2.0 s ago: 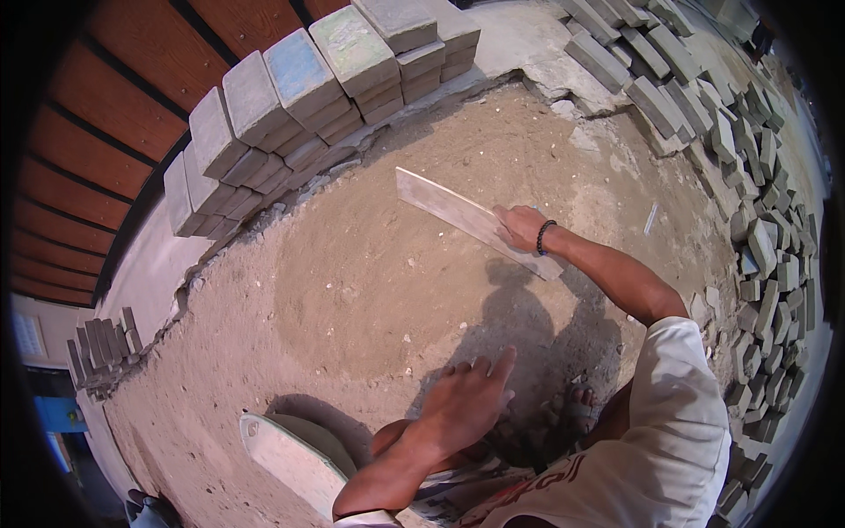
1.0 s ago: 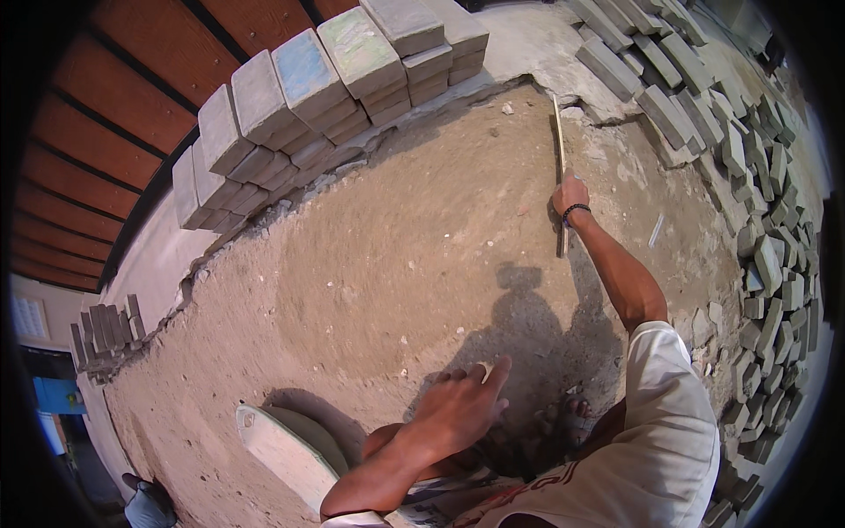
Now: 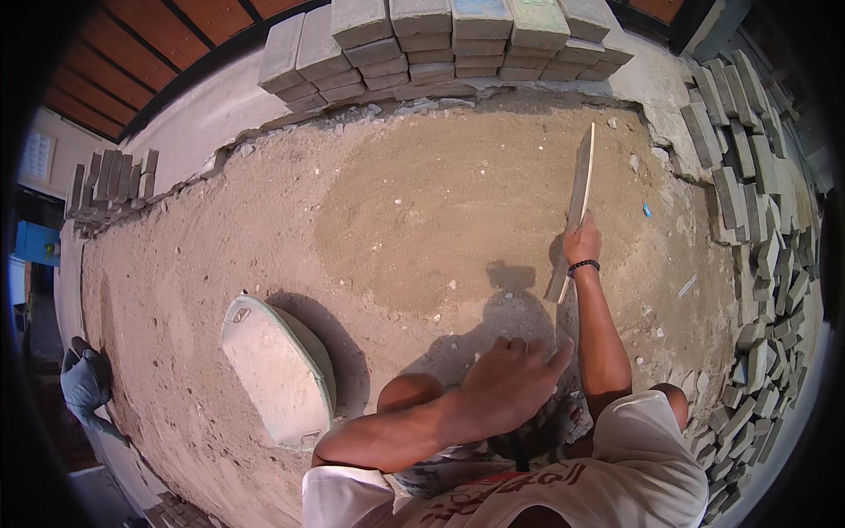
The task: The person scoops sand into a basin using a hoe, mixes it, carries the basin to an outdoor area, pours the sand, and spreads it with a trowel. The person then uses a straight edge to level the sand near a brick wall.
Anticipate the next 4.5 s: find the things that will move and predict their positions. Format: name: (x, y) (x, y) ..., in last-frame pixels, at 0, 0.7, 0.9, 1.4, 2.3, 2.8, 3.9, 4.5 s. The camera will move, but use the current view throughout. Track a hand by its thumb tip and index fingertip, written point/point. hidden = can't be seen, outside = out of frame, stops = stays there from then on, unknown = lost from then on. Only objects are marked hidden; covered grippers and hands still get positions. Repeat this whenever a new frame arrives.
flat wooden leveling board: (577, 211) (419, 214) (418, 218) (454, 167) (584, 169) (523, 164) (458, 196) (438, 243)
left hand: (542, 387)/(559, 343) (514, 375)/(530, 327) (520, 373)/(538, 330) (506, 376)/(519, 329) (517, 382)/(533, 336) (523, 385)/(536, 337) (511, 359)/(517, 328) (525, 378)/(537, 329)
right hand: (568, 226)/(573, 212) (453, 231)/(451, 219) (456, 223)/(458, 212) (482, 172)/(487, 160) (592, 177)/(602, 175) (524, 181)/(529, 171) (457, 218)/(463, 193) (462, 268)/(461, 247)

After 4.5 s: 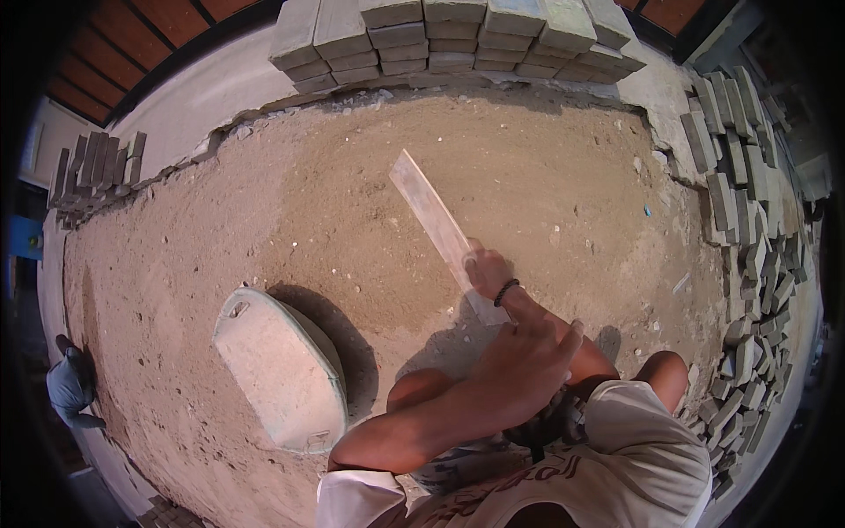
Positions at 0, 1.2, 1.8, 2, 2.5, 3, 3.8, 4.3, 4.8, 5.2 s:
flat wooden leveling board: (449, 236) (619, 196) (664, 220) (634, 212) (679, 233) (675, 235) (608, 165) (651, 170) (572, 164) (470, 152)
left hand: (561, 370)/(572, 322) (605, 367)/(611, 329) (599, 357)/(602, 319) (597, 355)/(604, 317) (592, 359)/(598, 319) (594, 361)/(598, 320) (588, 369)/(592, 326) (584, 368)/(589, 324) (585, 371)/(593, 324) (563, 382)/(571, 335)
right hand: (472, 262)/(471, 241) (623, 213)/(628, 204) (663, 230)/(666, 230) (646, 232)/(650, 228) (678, 249)/(682, 246) (676, 247)/(682, 240) (606, 184)/(613, 171) (652, 182)/(659, 175) (577, 191)/(581, 169) (475, 173)/(480, 152)

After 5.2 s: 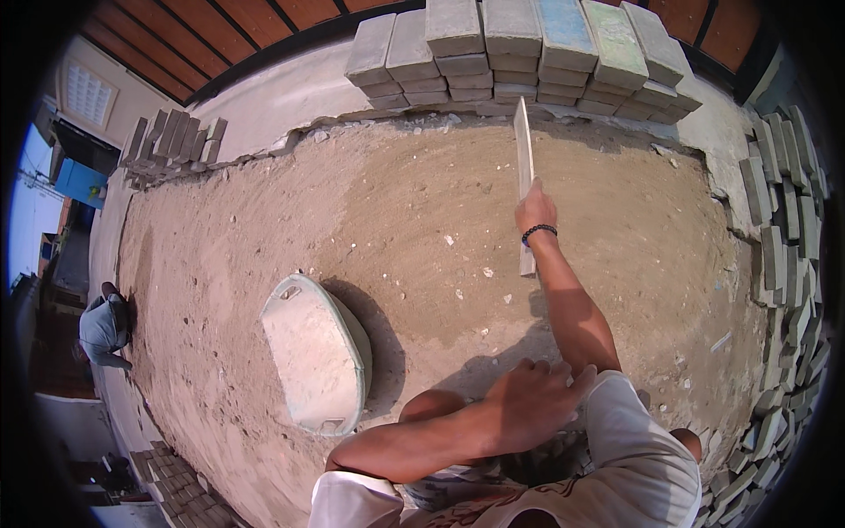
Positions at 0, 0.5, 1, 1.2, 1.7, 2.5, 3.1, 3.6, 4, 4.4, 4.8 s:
flat wooden leveling board: (527, 182) (435, 204) (476, 215) (521, 243) (700, 270) (651, 244) (483, 288) (464, 231) (501, 228) (480, 320) (460, 300)
left hand: (565, 414)/(583, 369) (552, 406)/(568, 360) (565, 408)/(588, 363) (573, 421)/(597, 375) (584, 440)/(612, 399) (590, 448)/(619, 412) (600, 444)/(615, 413) (572, 437)/(582, 401) (567, 439)/(581, 398) (574, 436)/(589, 396) (594, 434)/(615, 395)
right hand: (529, 203)/(536, 183) (453, 214)/(450, 192) (495, 233)/(496, 208) (542, 265)/(548, 242) (698, 285)/(710, 276) (643, 278)/(651, 256) (515, 314)/(499, 285) (489, 248)/(471, 229) (532, 252)/(512, 234) (506, 326)/(496, 318) (484, 326)/(485, 310)

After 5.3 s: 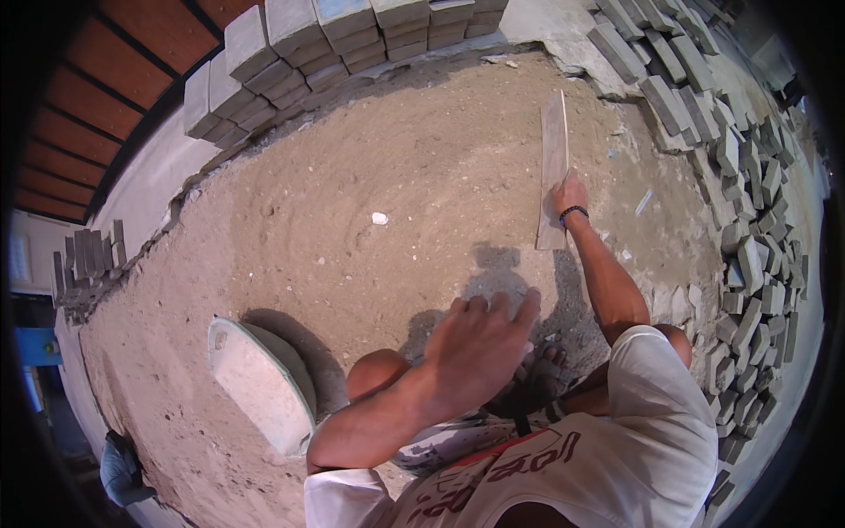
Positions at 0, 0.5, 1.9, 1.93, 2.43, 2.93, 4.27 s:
flat wooden leveling board: (554, 169) (425, 179) (441, 136) (424, 142) (452, 154) (339, 172) (290, 219)
left hand: (520, 344)/(529, 292) (528, 323)/(531, 275) (521, 307)/(523, 274) (518, 305)/(519, 274) (463, 298)/(457, 256) (409, 279)/(398, 229) (414, 275)/(410, 229)
right hand: (556, 184)/(566, 175) (439, 192)/(445, 180) (449, 155)/(446, 133) (436, 161)/(432, 138) (446, 170)/(450, 143) (343, 194)/(340, 165) (309, 225)/(291, 209)

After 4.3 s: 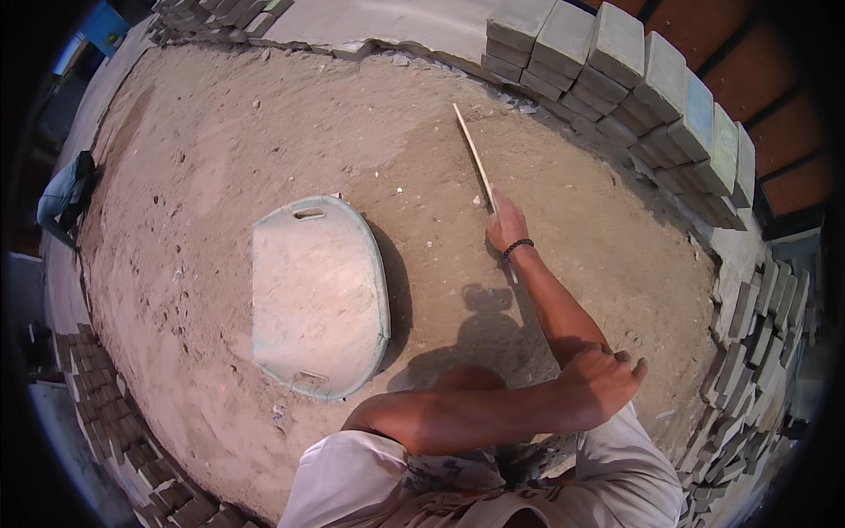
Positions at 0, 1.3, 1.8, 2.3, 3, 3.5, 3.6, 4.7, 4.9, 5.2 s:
flat wooden leveling board: (487, 191) (551, 157) (526, 161) (476, 182) (488, 203) (519, 270) (540, 257) (673, 375) (664, 354) (650, 336)
left hand: (612, 389)/(634, 358) (611, 376)/(632, 338) (611, 374)/(633, 339) (609, 374)/(631, 338) (619, 386)/(638, 353) (612, 410)/(634, 369) (624, 404)/(641, 360) (657, 419)/(668, 388) (657, 418)/(667, 388) (646, 424)/(656, 396)
right hand: (498, 216)/(497, 186) (565, 177)/(567, 157) (542, 187)/(540, 163) (511, 199)/(498, 179) (519, 231)/(506, 212) (559, 300)/(545, 280) (559, 299)/(550, 275) (662, 391)/(668, 393) (656, 368)/(662, 366) (647, 357)/(652, 352)

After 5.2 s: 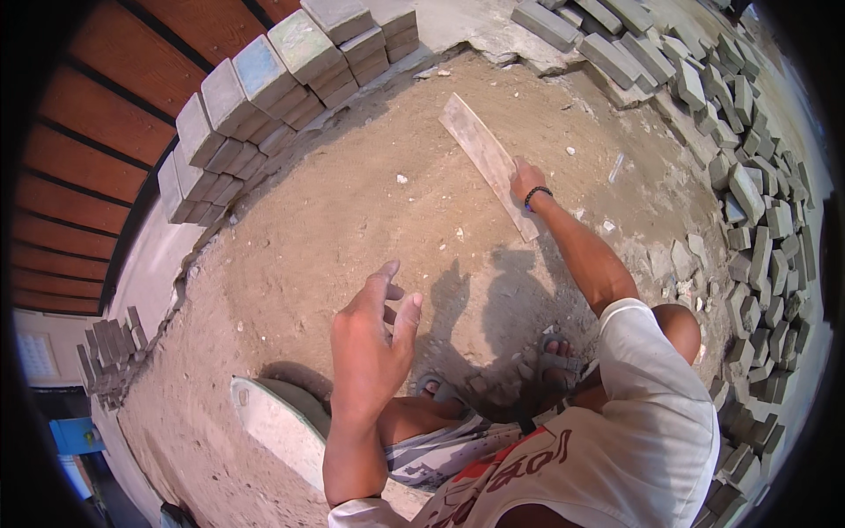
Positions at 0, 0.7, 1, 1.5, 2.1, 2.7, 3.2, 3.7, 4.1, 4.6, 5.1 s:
flat wooden leveling board: (492, 164) (458, 122) (366, 184) (357, 170) (340, 194) (338, 344) (432, 234) (493, 157) (448, 212) (641, 122) (496, 196)
pale green plastic basin: (285, 428) (285, 428) (285, 428) (285, 428) (285, 428) (285, 428) (285, 428) (285, 428) (289, 431) (299, 422) (270, 464)
left hand: (410, 299)/(389, 269) (419, 318)/(396, 280) (422, 315)/(400, 280) (393, 330)/(370, 291) (383, 335)/(364, 304) (389, 339)/(367, 307) (408, 354)/(370, 310) (295, 469)/(279, 479) (325, 482)/(331, 491) (329, 465)/(328, 451) (321, 483)/(315, 471)
right hand: (514, 175)/(515, 166) (470, 142)/(468, 123) (398, 190)/(383, 171) (369, 188)/(366, 171) (345, 215)/(337, 197) (360, 337)/(337, 332) (452, 238)/(442, 219) (517, 165)/(512, 146) (479, 216)/(472, 200) (646, 135)/(645, 125) (533, 192)/(521, 182)

